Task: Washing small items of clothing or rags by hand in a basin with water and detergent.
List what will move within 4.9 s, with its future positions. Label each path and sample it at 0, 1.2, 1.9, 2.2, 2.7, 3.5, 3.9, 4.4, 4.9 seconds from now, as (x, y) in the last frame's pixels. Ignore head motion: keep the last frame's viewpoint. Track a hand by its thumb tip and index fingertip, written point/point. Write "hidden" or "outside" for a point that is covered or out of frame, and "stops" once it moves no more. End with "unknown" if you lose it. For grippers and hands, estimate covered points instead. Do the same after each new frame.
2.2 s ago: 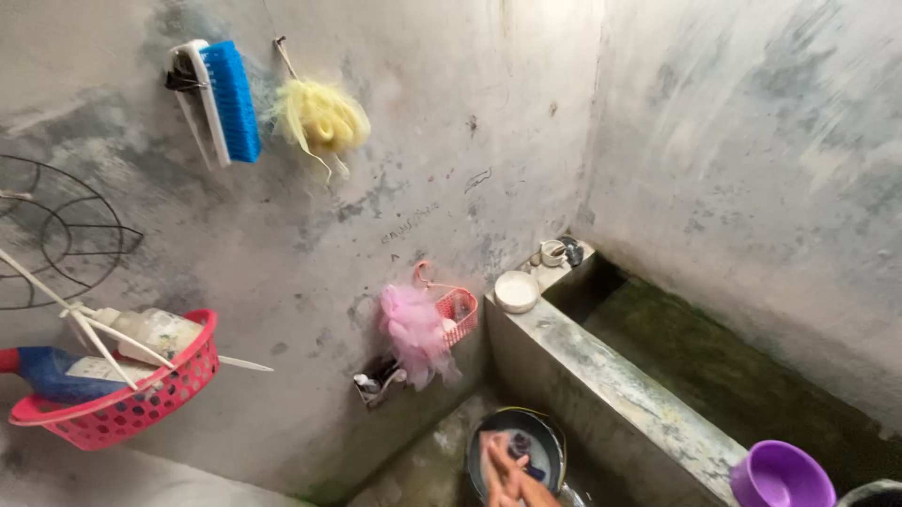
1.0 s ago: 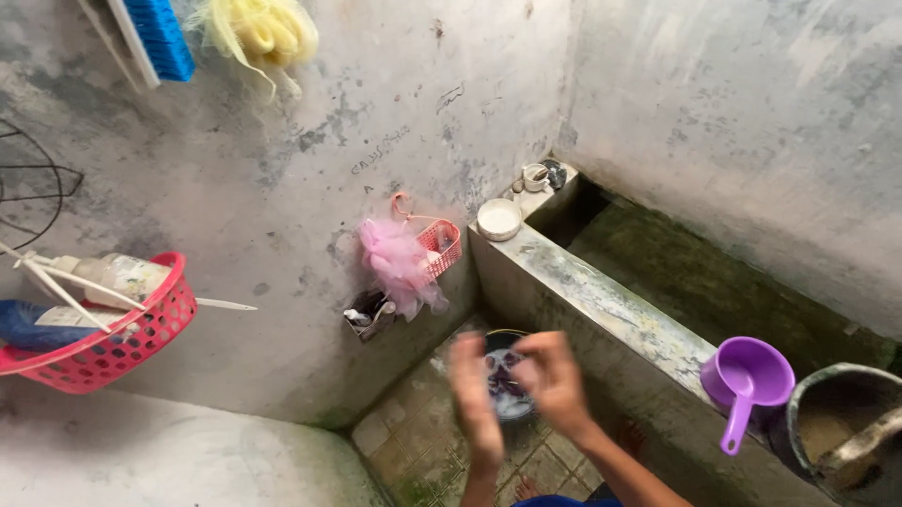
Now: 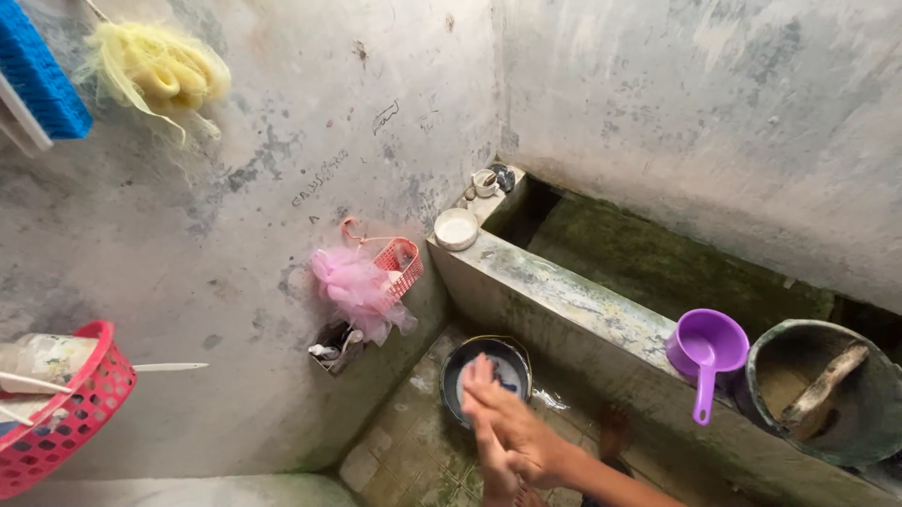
left hand: (475, 413)/(469, 363) (478, 437)/(473, 374) (507, 396)/(493, 367) (485, 440)/(477, 376) (493, 401)/(518, 376) (529, 403)/(518, 367) (485, 408)/(479, 366) (517, 421)/(486, 366) (502, 393)/(511, 377)
right hand: (498, 453)/(468, 403) (492, 398)/(500, 356) (515, 440)/(507, 368) (509, 388)/(506, 348) (503, 431)/(489, 376) (518, 406)/(505, 384) (502, 427)/(478, 389) (516, 377)/(493, 359) (503, 425)/(489, 381)

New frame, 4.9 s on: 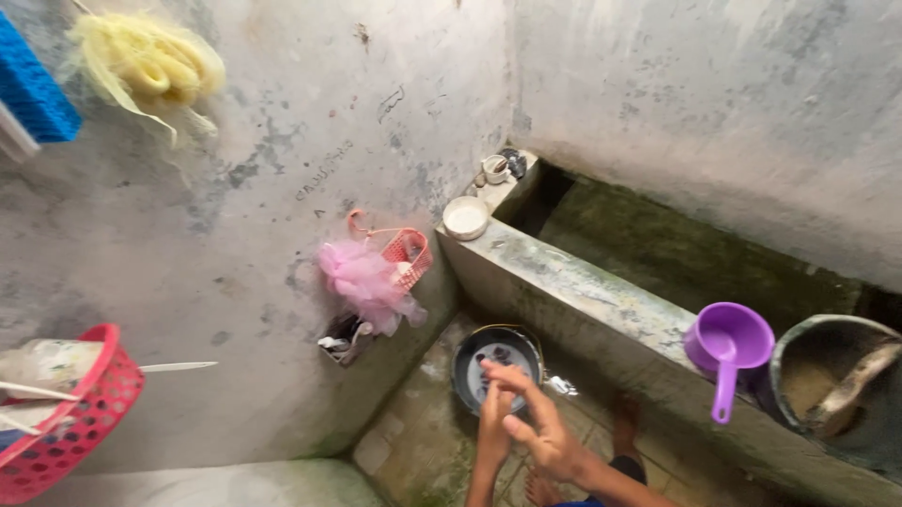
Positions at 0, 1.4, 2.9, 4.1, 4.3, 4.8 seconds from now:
left hand: (505, 386)/(515, 369) (467, 393)/(502, 384) (453, 391)/(488, 387) (468, 388)/(504, 378) (465, 395)/(478, 364) (502, 396)/(489, 366)
right hand: (506, 422)/(492, 377) (500, 431)/(485, 407) (482, 453)/(470, 446) (486, 416)/(480, 411) (493, 389)/(491, 380) (510, 393)/(488, 381)

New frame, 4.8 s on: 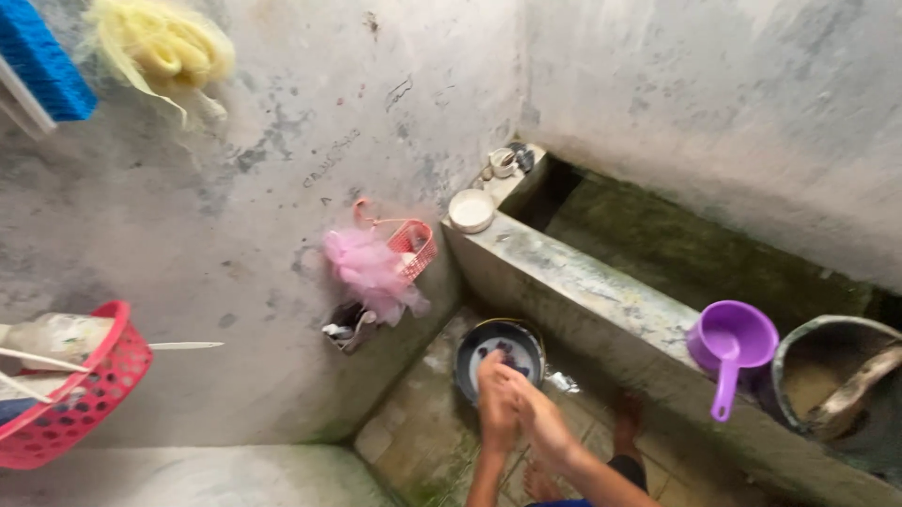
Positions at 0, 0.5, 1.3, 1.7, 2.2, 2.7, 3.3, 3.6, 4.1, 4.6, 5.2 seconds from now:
left hand: (509, 385)/(497, 355) (505, 398)/(533, 387) (482, 378)/(514, 368) (549, 392)/(537, 362) (476, 368)/(514, 362) (553, 406)/(551, 393) (412, 385)/(446, 364) (474, 404)/(495, 380) (511, 406)/(506, 378) (513, 411)/(521, 390) (492, 431)/(495, 384)
right hand: (517, 383)/(495, 369) (526, 374)/(503, 386) (497, 430)/(470, 394) (544, 360)/(496, 369) (497, 413)/(486, 402) (508, 368)/(479, 376) (479, 424)/(455, 428) (485, 401)/(482, 399) (516, 391)/(487, 390) (506, 397)/(501, 412) (508, 454)/(490, 400)

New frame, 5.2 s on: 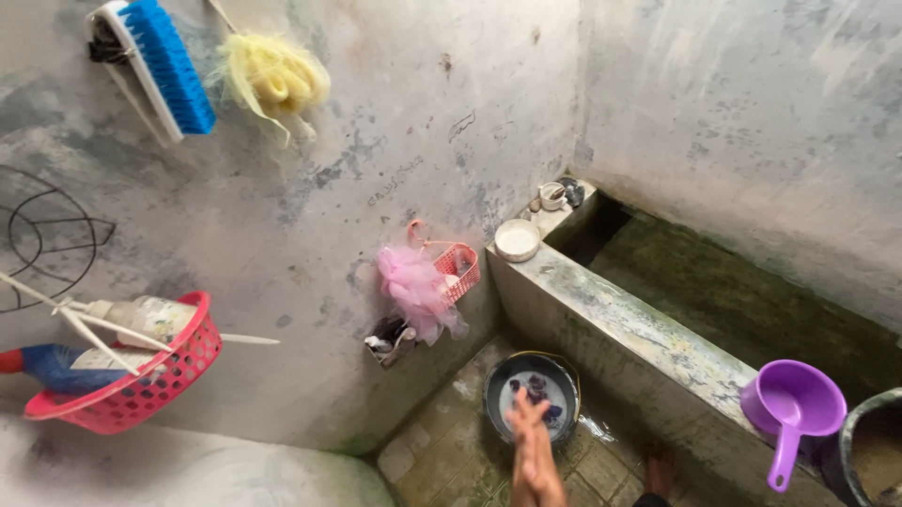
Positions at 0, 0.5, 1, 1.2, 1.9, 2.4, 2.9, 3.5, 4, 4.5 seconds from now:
left hand: (515, 442)/(521, 396) (533, 446)/(528, 404) outside/(514, 441) (529, 439)/(510, 379) (496, 413)/(512, 375) (557, 434)/(556, 396) (505, 413)/(518, 423) (571, 433)/(548, 387) (511, 410)/(532, 386) (598, 451)/(595, 401)
right hand: (528, 468)/(514, 411) (528, 444)/(513, 391) (526, 418)/(516, 359) (526, 382)/(518, 362) (530, 413)/(518, 378) (554, 388)/(501, 399) (506, 445)/(495, 418) (561, 379)/(503, 389) (511, 441)/(503, 391) (567, 387)/(501, 395)

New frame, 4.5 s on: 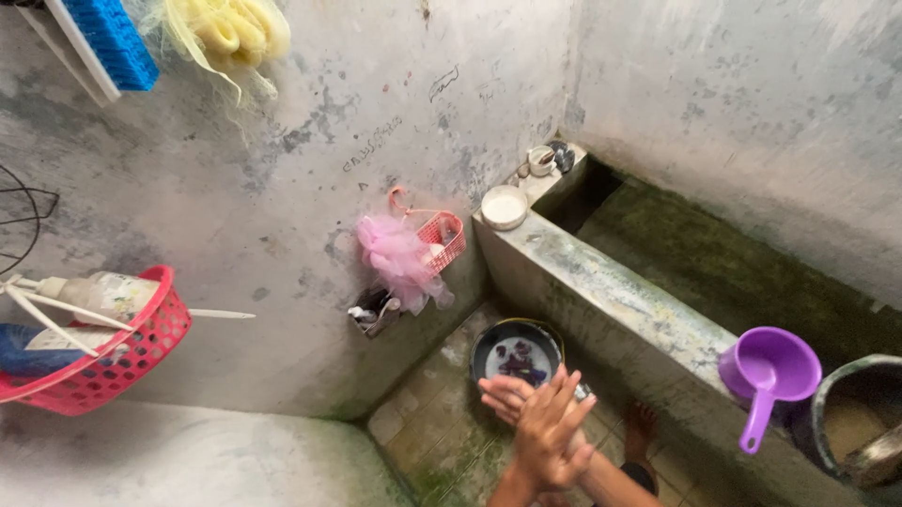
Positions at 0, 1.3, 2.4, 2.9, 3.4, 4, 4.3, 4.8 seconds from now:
left hand: (586, 439)/(583, 388) (537, 377)/(534, 353) (524, 400)/(555, 384) (514, 402)/(540, 370) (536, 401)/(534, 389) (528, 408)/(525, 399) (533, 408)/(531, 401) (494, 419)/(488, 415)
right hand: (555, 375)/(490, 383) (562, 378)/(556, 367) (533, 412)/(533, 399) (530, 413)/(532, 400) (543, 435)/(544, 426) (534, 392)/(533, 388) (546, 453)/(550, 444) (527, 383)/(527, 377)

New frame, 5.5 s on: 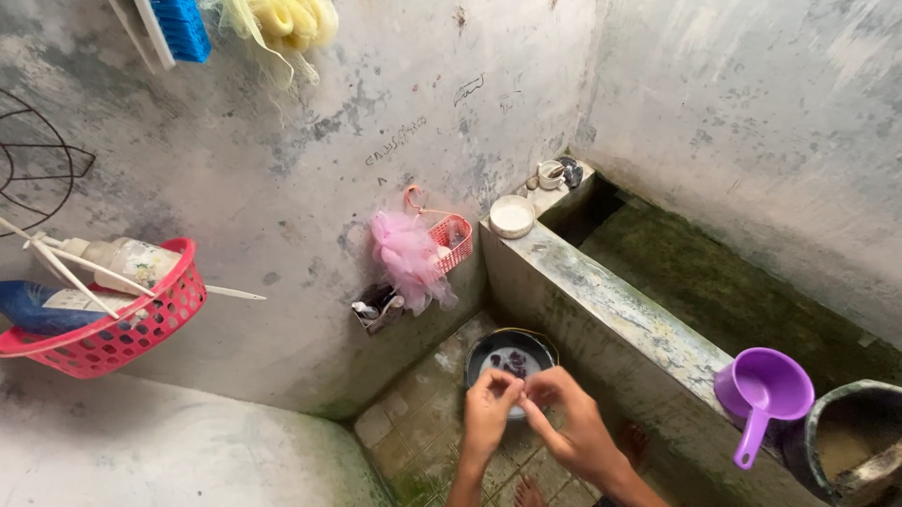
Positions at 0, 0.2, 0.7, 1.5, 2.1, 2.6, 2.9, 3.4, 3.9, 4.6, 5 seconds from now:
left hand: (520, 386)/(516, 384) (528, 402)/(521, 398) (528, 401)/(526, 397) (532, 393)/(529, 389) (534, 396)/(532, 390) (529, 390)/(526, 382) (522, 390)/(517, 380) (545, 399)/(542, 387) (542, 391)/(538, 380) (534, 386)/(532, 380) (540, 389)/(537, 387)
right hand: (528, 411)/(530, 399) (528, 399)/(528, 394) (539, 405)/(539, 399) (532, 398)/(534, 380) (560, 411)/(562, 402) (553, 411)/(550, 405) (532, 370)/(531, 370) (532, 393)/(534, 387) (542, 391)/(544, 383) (535, 388)/(533, 382) (545, 385)/(541, 381)

